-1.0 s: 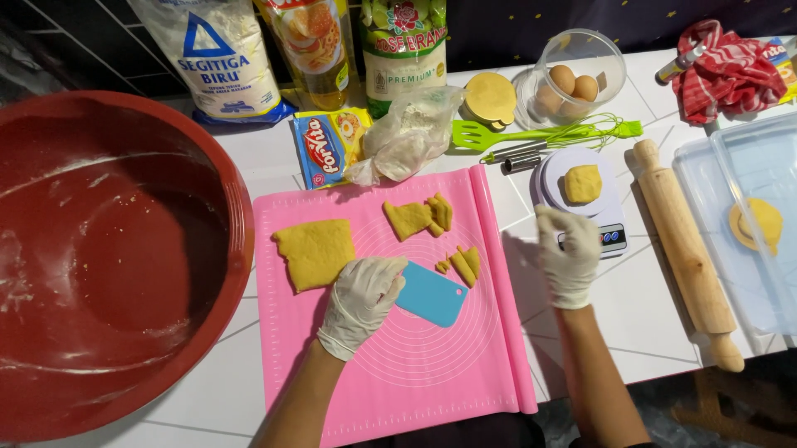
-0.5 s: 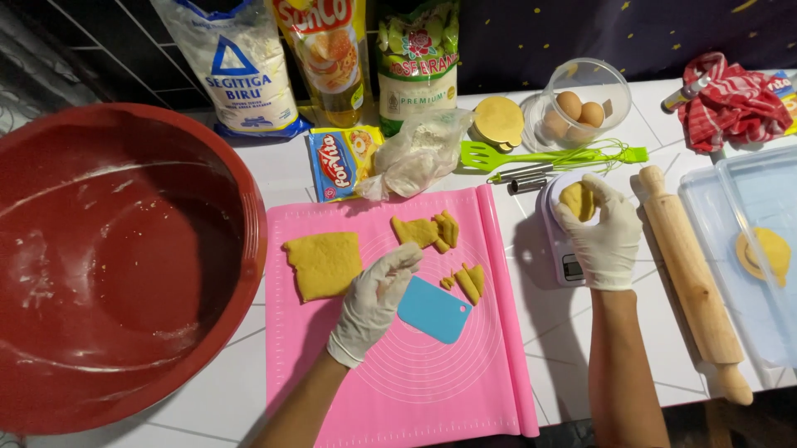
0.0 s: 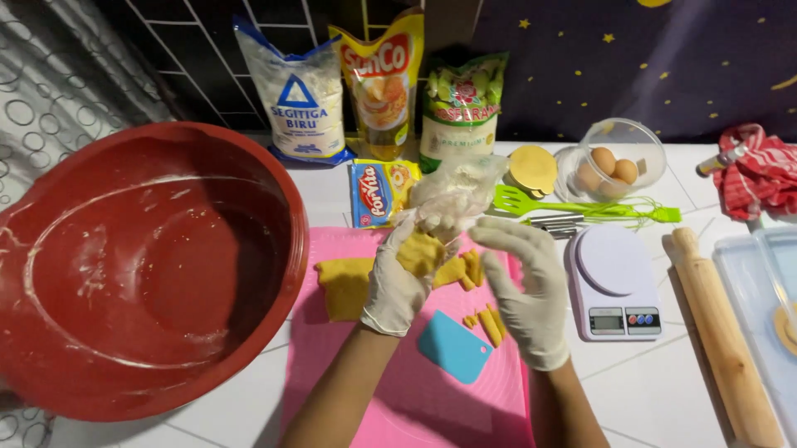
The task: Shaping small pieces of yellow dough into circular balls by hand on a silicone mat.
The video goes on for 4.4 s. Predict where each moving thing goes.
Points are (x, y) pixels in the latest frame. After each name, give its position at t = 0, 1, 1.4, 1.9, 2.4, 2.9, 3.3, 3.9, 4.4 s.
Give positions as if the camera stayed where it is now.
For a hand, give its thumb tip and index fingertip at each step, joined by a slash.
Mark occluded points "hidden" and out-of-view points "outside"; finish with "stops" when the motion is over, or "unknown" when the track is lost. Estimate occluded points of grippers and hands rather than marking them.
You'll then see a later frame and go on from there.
small lump of yellow dough: (420, 253) (400, 260) (390, 253) (399, 250) (379, 251) (381, 260) (377, 257) (376, 263) (378, 265)
left hand: (406, 216)/(424, 218) (385, 216)/(408, 228) (384, 212)/(386, 259) (386, 209)/(406, 211) (369, 212)/(381, 251) (373, 214)/(376, 249) (368, 212)/(371, 256) stops
right hand: (472, 254)/(474, 236) (513, 236)/(504, 233) (512, 236)/(501, 235) (512, 234)/(502, 234) (507, 232)/(498, 232) (501, 232)/(492, 234) (500, 234)/(490, 235) (499, 233)/(491, 234) (513, 240)/(494, 246)

